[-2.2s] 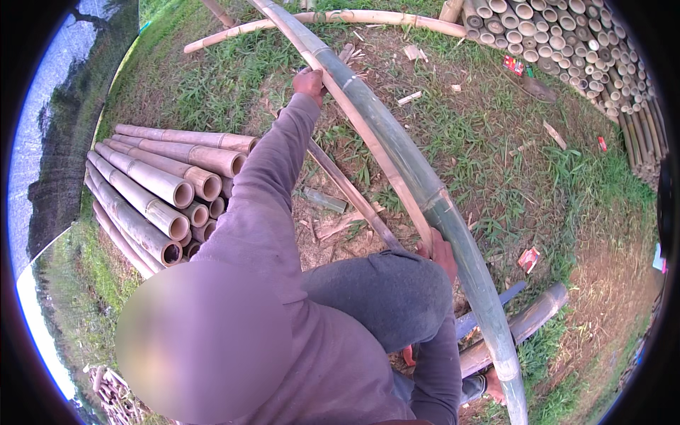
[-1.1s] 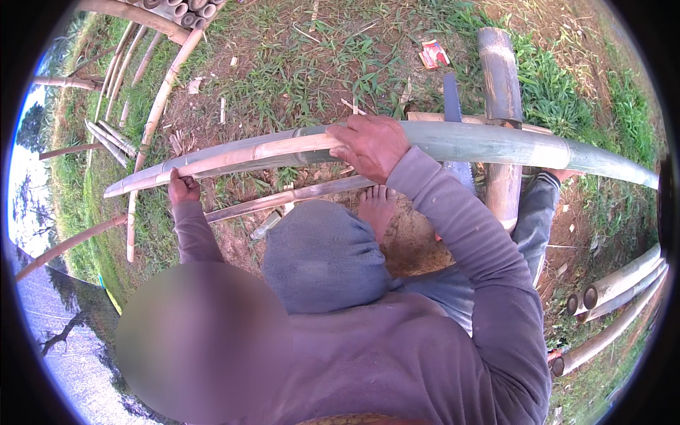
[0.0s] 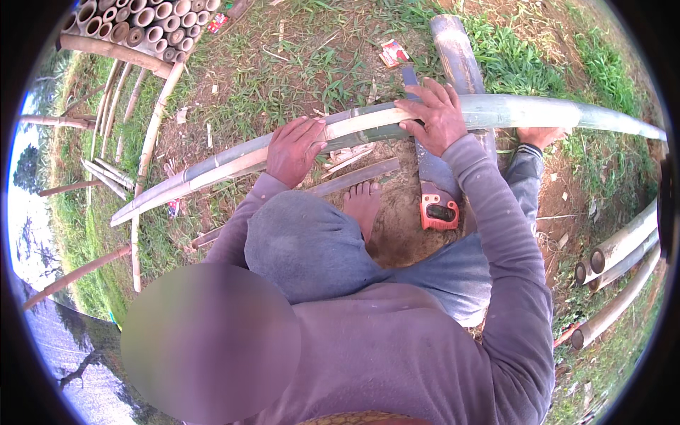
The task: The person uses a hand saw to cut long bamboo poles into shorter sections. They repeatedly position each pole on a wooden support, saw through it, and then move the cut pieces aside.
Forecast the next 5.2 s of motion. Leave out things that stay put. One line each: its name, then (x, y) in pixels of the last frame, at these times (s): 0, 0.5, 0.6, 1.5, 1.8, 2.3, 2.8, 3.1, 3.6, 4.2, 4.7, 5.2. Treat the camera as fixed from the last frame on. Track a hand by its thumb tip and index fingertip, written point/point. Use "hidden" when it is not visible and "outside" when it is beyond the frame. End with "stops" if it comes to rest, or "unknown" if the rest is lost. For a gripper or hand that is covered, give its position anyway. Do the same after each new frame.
green bamboo pole: (356, 127) (377, 118) (376, 115) (376, 116) (376, 117) (373, 119) (363, 116) (367, 115) (369, 112) (374, 108) (370, 84) (372, 78)
thin bamboo measuring strip: (255, 158) (258, 165) (253, 169) (255, 175) (256, 174) (259, 170) (245, 208) (197, 205) stops
hand saw with orange handle: (433, 170) (428, 162) (428, 167) (487, 181) (463, 175) (459, 180) (456, 152) (454, 147) (460, 202) (462, 189) (462, 132) (460, 133)
left hand: (323, 146)/(322, 122) (318, 141)/(319, 119) (319, 140)/(320, 118) (318, 139)/(319, 117) (317, 140)/(317, 119) (317, 139)/(319, 119) (322, 178)/(325, 153) (346, 148)/(351, 111) (343, 140)/(347, 99) (343, 137)/(350, 92) (340, 111)/(351, 65) (354, 105)/(351, 65)
right hand: (409, 125)/(404, 103) (418, 218)/(429, 205) (416, 219)/(427, 208) (487, 241)/(503, 219) (461, 228)/(480, 207) (462, 234)/(480, 213) (456, 205)/(477, 183) (455, 201)/(474, 180) (462, 257)/(480, 234) (459, 247)/(478, 226) (470, 199)/(483, 177) (472, 194)/(483, 171)

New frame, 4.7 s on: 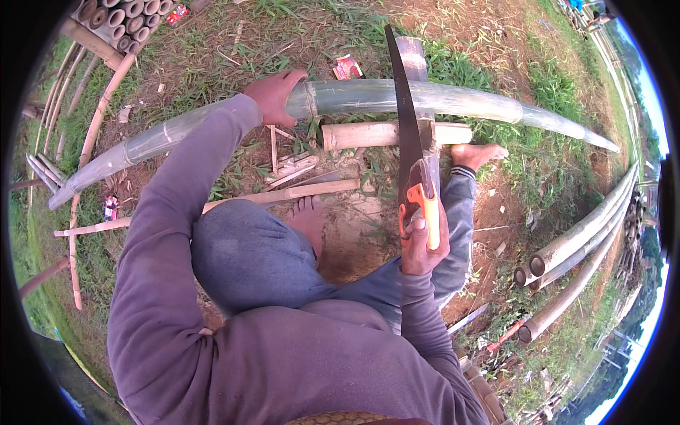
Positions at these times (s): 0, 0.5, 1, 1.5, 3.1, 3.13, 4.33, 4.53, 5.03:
green bamboo pole: (321, 98) (324, 91) (325, 101) (324, 100) (325, 93) (327, 93) (323, 85) (323, 86) (333, 88)
hand saw with orange handle: (412, 154) (411, 156) (407, 151) (405, 153) (400, 124) (399, 104) (398, 94) stops
left hand: (288, 123)/(306, 76) (303, 118)/(306, 76) (306, 120)/(310, 84) (306, 119)/(311, 84) (306, 116)/(310, 80) (308, 116)/(313, 80) (307, 108)/(310, 71) (307, 109)/(311, 71) (318, 108)/(321, 74)
right hand: (418, 217)/(429, 196) (420, 213)/(430, 192) (422, 212)/(434, 192) (420, 212)/(431, 192) (412, 186)/(420, 170) (412, 160)/(420, 145) (407, 141)/(421, 128) (404, 144)/(415, 132) (406, 149)/(420, 132)

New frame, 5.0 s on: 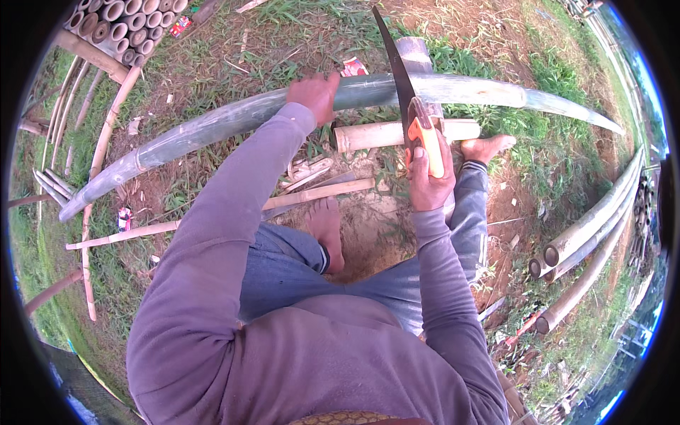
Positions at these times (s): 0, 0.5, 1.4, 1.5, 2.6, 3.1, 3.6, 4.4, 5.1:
green bamboo pole: (343, 92) (341, 90) (339, 85) (337, 86) (339, 84) (349, 83) (354, 80) (359, 79) (353, 76)
hand saw with orange handle: (409, 98) (419, 163) (412, 130) (418, 173) (414, 154) (418, 155) (421, 159) (410, 88) (411, 102)
left hand: (331, 113)/(331, 80) (331, 111)/(330, 81) (327, 107)/(328, 78) (327, 108)/(328, 80) (328, 104)/(332, 77) (335, 105)/(341, 71) (341, 100)/(338, 72) (344, 98)/(341, 72) (341, 92)/(342, 65)
right hand: (419, 149)/(432, 132) (428, 215)/(441, 195) (422, 188)/(436, 170) (424, 229)/(437, 210) (421, 216)/(437, 198) (432, 218)/(449, 198) (433, 227)/(448, 207) (421, 138)/(434, 122) (418, 151)/(434, 134)

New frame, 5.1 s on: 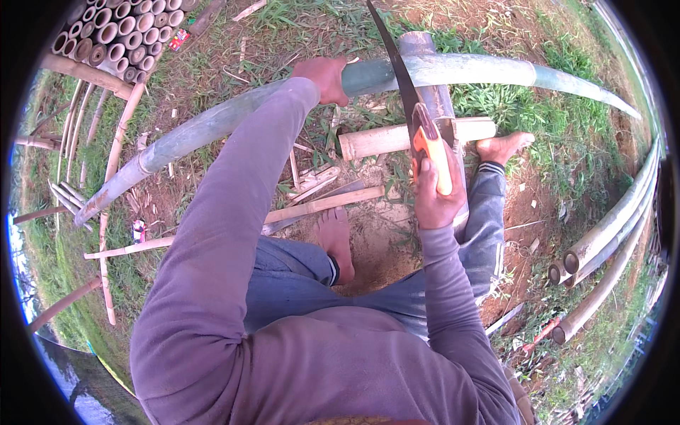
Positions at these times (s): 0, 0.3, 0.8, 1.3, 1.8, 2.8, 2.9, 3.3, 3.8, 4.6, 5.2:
green bamboo pole: (353, 79) (352, 76) (353, 79) (354, 89) (360, 97) (364, 100) (366, 100) (366, 103) (357, 110) (362, 92) (363, 89)
hand saw with orange handle: (413, 104) (415, 124) (408, 100) (412, 97) (414, 114) (432, 179) (422, 142) (420, 131) (419, 144) (429, 154) (420, 132)
left hand: (340, 97)/(340, 67) (341, 102)/(341, 71) (340, 102)/(340, 69) (345, 112)/(346, 80) (352, 121)/(344, 87) (353, 122)/(345, 95) (356, 122)/(348, 93) (349, 127)/(344, 94) (347, 135)/(341, 98) (348, 111)/(348, 73) (353, 113)/(351, 78)
right hand: (424, 159)/(441, 139) (429, 182)/(445, 161) (418, 152)/(429, 134) (433, 153)/(443, 135) (428, 177)/(440, 156) (446, 247)/(464, 222) (443, 203)/(457, 181) (425, 191)/(439, 171) (432, 211)/(449, 189) (444, 222)/(464, 199) (429, 193)/(448, 173)

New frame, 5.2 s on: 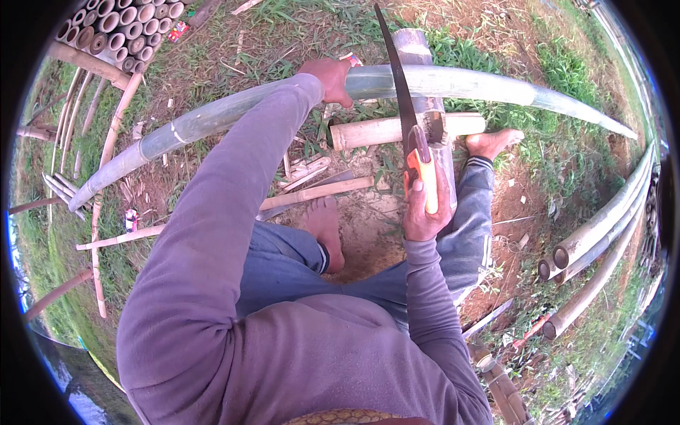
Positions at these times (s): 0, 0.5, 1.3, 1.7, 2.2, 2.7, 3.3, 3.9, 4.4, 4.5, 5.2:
green bamboo pole: (356, 82) (359, 84) (357, 87) (358, 92) (353, 93) (356, 98) (357, 98) (353, 97) (352, 94) (353, 96) (353, 86)
hand saw with orange handle: (409, 122) (407, 87) (416, 161) (417, 168) (408, 108) (418, 147) (412, 107) (415, 134) (405, 100) (408, 103) (411, 90)
left hand: (345, 105)/(345, 71) (347, 106)/(344, 75) (349, 109)/(346, 79) (349, 112)/(346, 83) (343, 117)/(338, 87) (341, 117)/(338, 90) (341, 116)/(341, 88) (341, 117)/(339, 90) (342, 117)/(338, 87) (342, 118)/(339, 87) (341, 109)/(340, 80)
right hand: (417, 181)/(436, 162) (412, 143)/(431, 125) (422, 208)/(439, 188) (424, 225)/(440, 203) (417, 176)/(429, 155) (427, 210)/(445, 191) (423, 174)/(440, 158) (425, 202)/(442, 184) (419, 150)/(434, 134) (417, 157)/(431, 142) (420, 148)/(434, 133)

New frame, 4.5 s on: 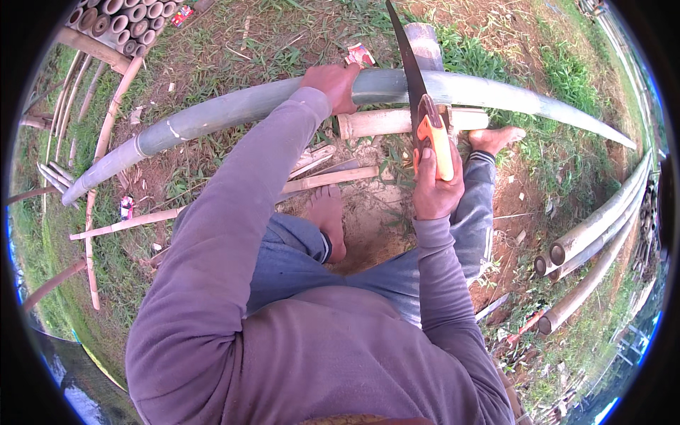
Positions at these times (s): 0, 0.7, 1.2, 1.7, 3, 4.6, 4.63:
green bamboo pole: (363, 86) (363, 77) (356, 73) (257, 124) (205, 176) (228, 419) (231, 391)
hand saw with orange handle: (419, 96) (422, 84) (419, 130) (421, 147) (396, 188) hidden hidden
left hand: (352, 107)/(350, 76) (351, 99)/(350, 70) (347, 99)/(348, 74) (347, 140)/(346, 106) (160, 173)/(172, 159) (208, 414)/(217, 422) (212, 416)/(221, 424)
right hand: (428, 149)/(442, 135) (431, 141)/(445, 127) (425, 176)/(438, 162) (417, 199)/(441, 177) (513, 169)/(496, 149) (261, 413)/(236, 407) (269, 416)/(243, 412)

